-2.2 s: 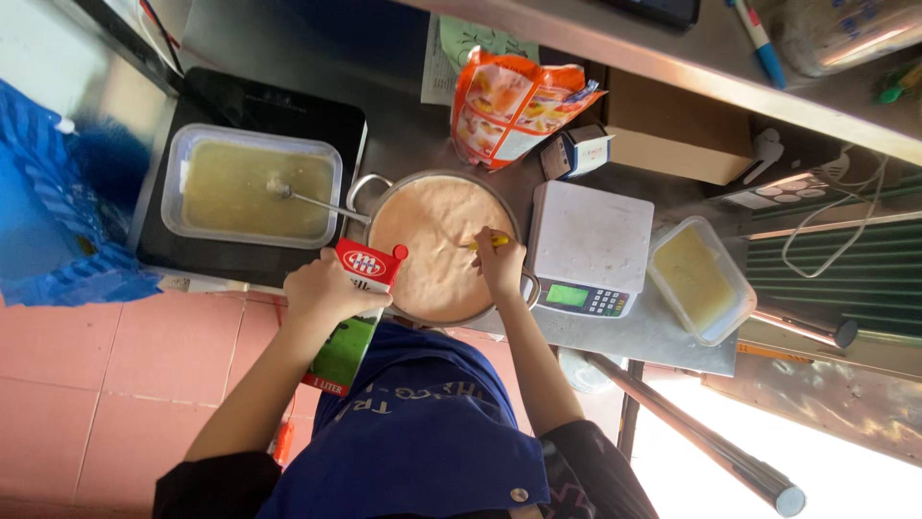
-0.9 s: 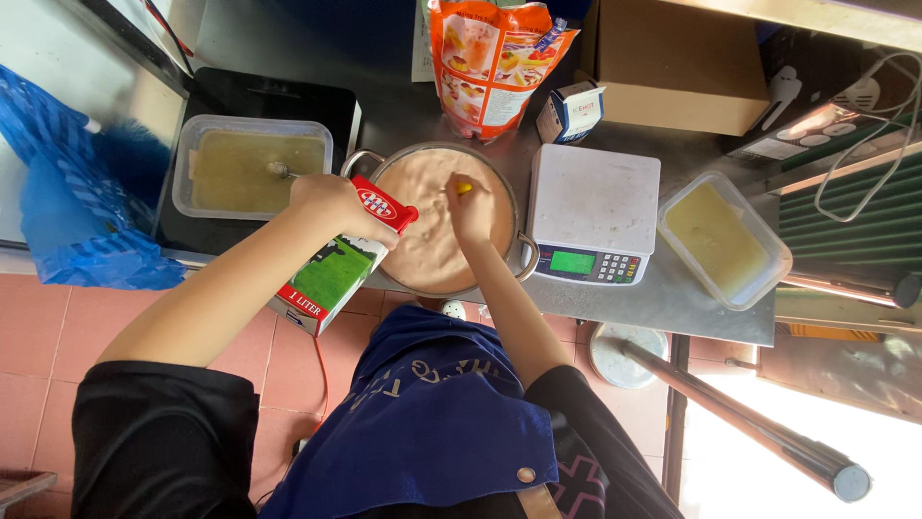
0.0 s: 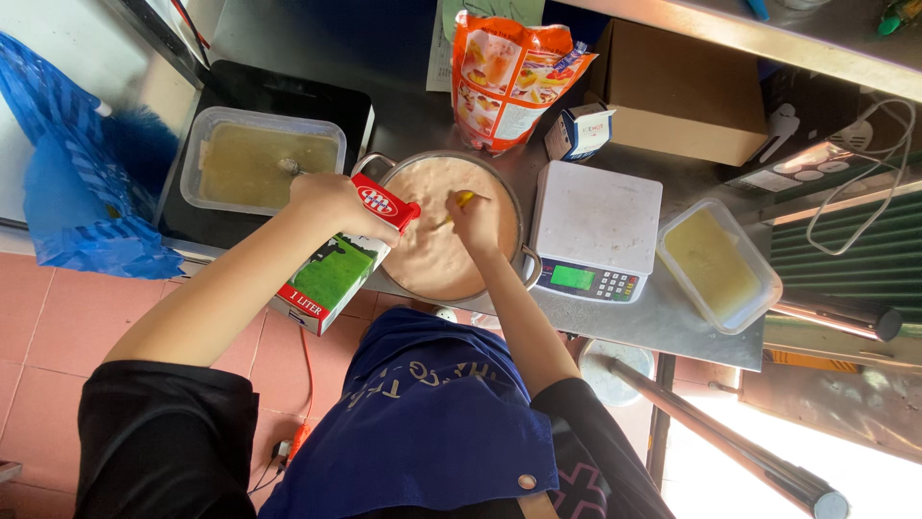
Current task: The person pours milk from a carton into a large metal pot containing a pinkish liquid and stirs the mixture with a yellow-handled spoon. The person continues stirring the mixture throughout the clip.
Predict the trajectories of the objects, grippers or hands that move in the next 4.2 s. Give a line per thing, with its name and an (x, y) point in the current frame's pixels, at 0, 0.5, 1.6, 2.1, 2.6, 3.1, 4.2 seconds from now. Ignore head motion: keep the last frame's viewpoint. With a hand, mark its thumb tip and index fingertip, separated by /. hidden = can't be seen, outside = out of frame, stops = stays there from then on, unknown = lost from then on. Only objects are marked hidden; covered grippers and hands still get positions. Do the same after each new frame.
red and green milk carton: (343, 258) (336, 267) (331, 286) (334, 295) (356, 303) (338, 291) (332, 306)
yellow-handled spoon: (452, 213) (459, 222) (440, 198) (460, 224) (471, 230) (470, 248) (465, 251)
left hand: (389, 249)/(341, 214) (380, 254)/(343, 219) (374, 272)/(336, 235) (373, 273)/(318, 235) (386, 308)/(341, 265) (381, 308)/(326, 260) (377, 310)/(330, 258)
right hand: (445, 195)/(447, 206) (458, 201)/(464, 212) (439, 194)/(440, 191) (478, 213)/(475, 216) (474, 237)/(478, 233) (477, 234)/(475, 237) (469, 238)/(470, 243)

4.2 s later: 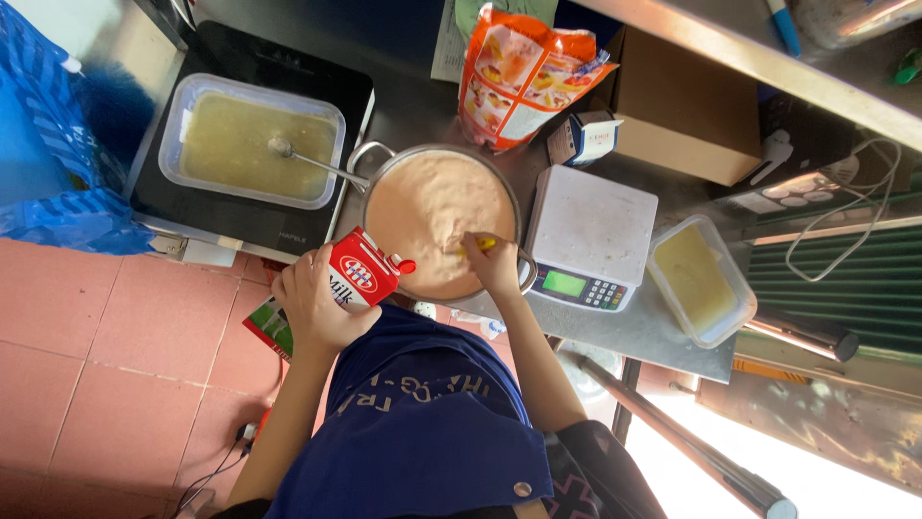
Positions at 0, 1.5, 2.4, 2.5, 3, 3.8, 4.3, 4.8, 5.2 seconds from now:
red and green milk carton: (329, 294) (278, 253) (244, 229) (243, 229) (239, 234) (257, 241) (299, 237) (300, 237) (293, 232)
yellow-handled spoon: (464, 248) (427, 210) (464, 245) (460, 247) (419, 252) (420, 222) (454, 217) (461, 229) (450, 213)
left hand: (373, 302)/(331, 244) (326, 272)/(282, 202) (283, 262)/(273, 185) (281, 263)/(271, 186) (276, 266)/(264, 188) (301, 271)/(275, 192) (345, 266)/(319, 190) (352, 264)/(328, 191) (349, 260)/(338, 191)
right hand: (470, 236)/(470, 241) (448, 205)/(442, 205) (443, 263)/(448, 259) (437, 268)/(442, 267) (417, 257)/(421, 262) (434, 218)/(432, 221) (461, 231)/(463, 229) (465, 217)/(462, 216) (463, 210)/(460, 212)

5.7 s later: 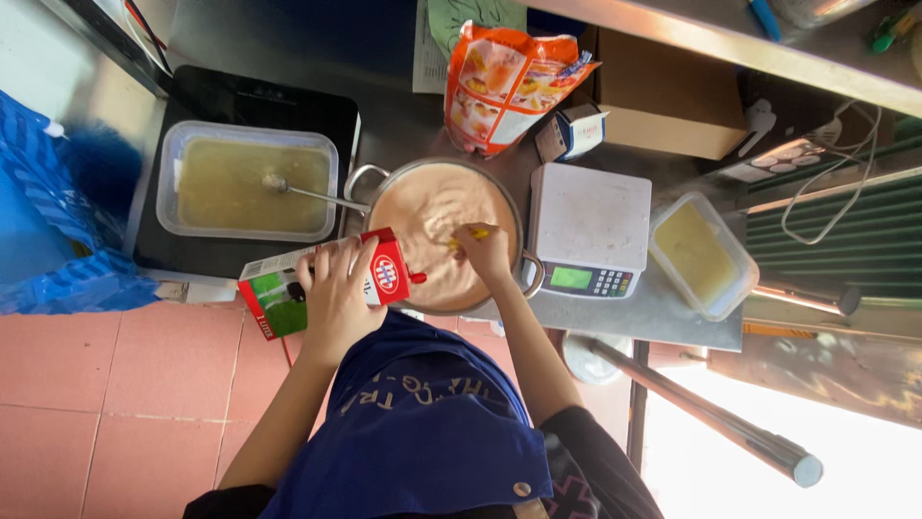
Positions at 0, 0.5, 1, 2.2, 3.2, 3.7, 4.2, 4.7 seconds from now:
red and green milk carton: (327, 283) (325, 285) (317, 288) (343, 234) (409, 89) stops
yellow-handled spoon: (458, 239) (459, 235) (464, 225) (477, 237) (492, 255) (495, 254) (491, 244) (494, 252)
left hand: (383, 300)/(375, 241) (380, 298)/(370, 238) (370, 299)/(357, 237) (398, 261)/(412, 201) (424, 125)/(376, 47) (438, 117)/(353, 51) (393, 474)/(668, 335) (470, 503)/(702, 373)
right hand: (462, 231)/(458, 233) (454, 225)/(449, 225) (458, 214)/(455, 214) (484, 229)/(480, 230) (509, 250)/(503, 253) (509, 250)/(507, 252) (502, 244)/(501, 245) (504, 244)/(500, 246)

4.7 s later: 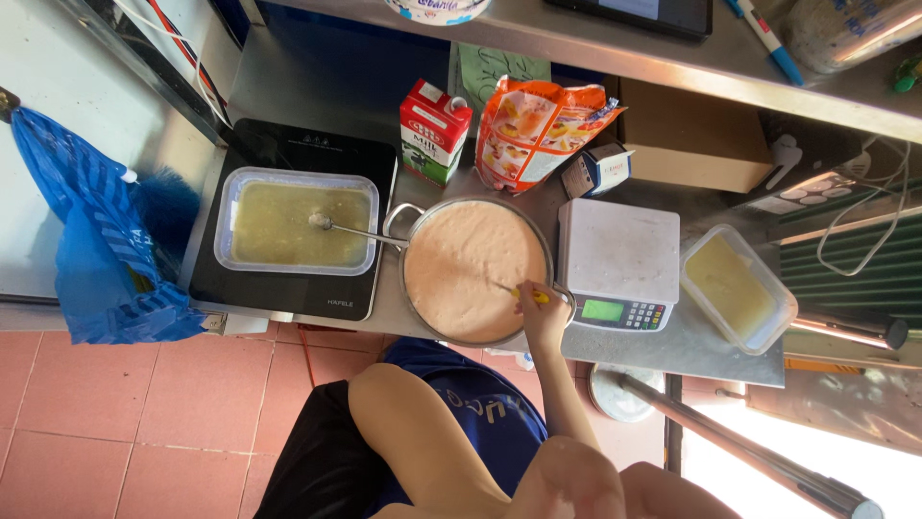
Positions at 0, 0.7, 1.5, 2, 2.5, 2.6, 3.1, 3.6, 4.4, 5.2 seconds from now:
yellow-handled spoon: (513, 290) (504, 283) (518, 281) (519, 268) (519, 255) (505, 255) (530, 255) (509, 254) (548, 279) (498, 244)
left hand: outside/(697, 417) (449, 295)/(448, 275) (430, 289)/(427, 297) unknown
right hand: (522, 283)/(519, 284) (520, 284)/(521, 282) (520, 278)/(521, 277) (525, 266)/(527, 265) (518, 255)/(520, 254) (505, 255)/(506, 255) (531, 255)/(532, 254) (507, 248)/(507, 246) (557, 269)/(558, 278) (501, 246)/(505, 242)

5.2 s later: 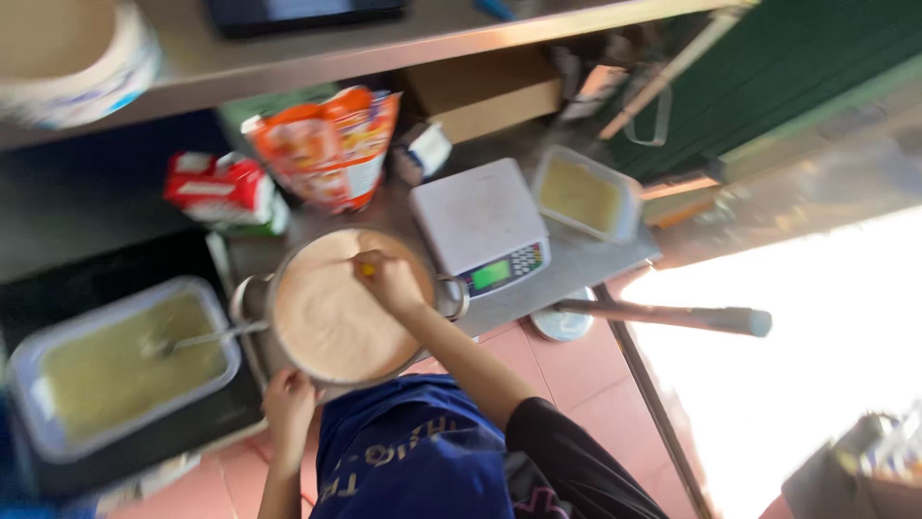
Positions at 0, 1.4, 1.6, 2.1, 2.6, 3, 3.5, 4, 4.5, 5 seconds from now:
yellow-handled spoon: (353, 264) (406, 284) (408, 303) (370, 345) (345, 339) (347, 325) (338, 321) (341, 317) (346, 316) (351, 306)
right hand: (357, 265)/(358, 259) (413, 316)/(407, 308) (413, 327)/(412, 322) (376, 346)/(378, 345) (347, 323)/(346, 329) (357, 316)/(354, 318) (350, 328)/(348, 321) (347, 304)/(348, 305) (348, 301)/(347, 301) (342, 294)/(342, 297)

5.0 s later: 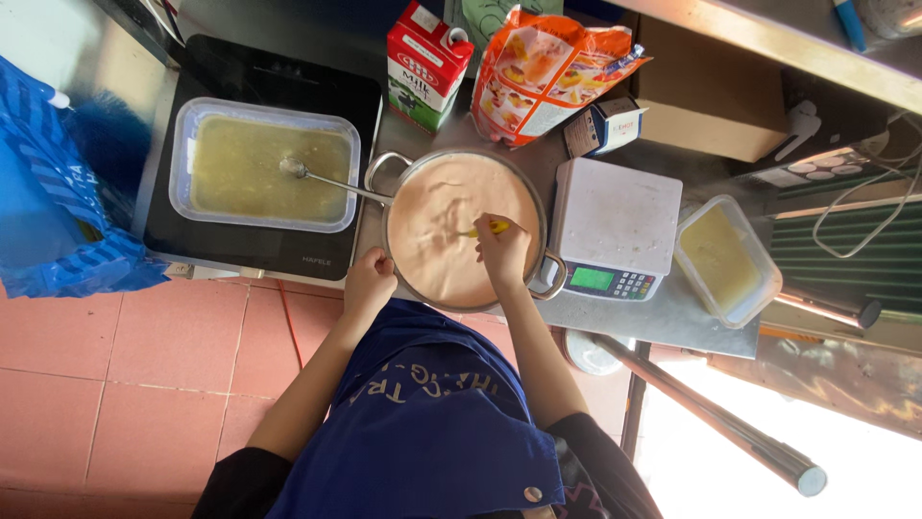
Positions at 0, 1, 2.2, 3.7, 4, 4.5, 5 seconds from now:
yellow-handled spoon: (474, 232) (476, 228) (513, 256) (495, 249) (474, 256) (492, 245) (490, 242)
right hand: (474, 217)/(470, 219) (475, 222)/(473, 222) (509, 276)/(513, 268) (493, 271)/(495, 262) (476, 252)/(475, 251) (483, 244)/(482, 242) (480, 234)/(478, 235)

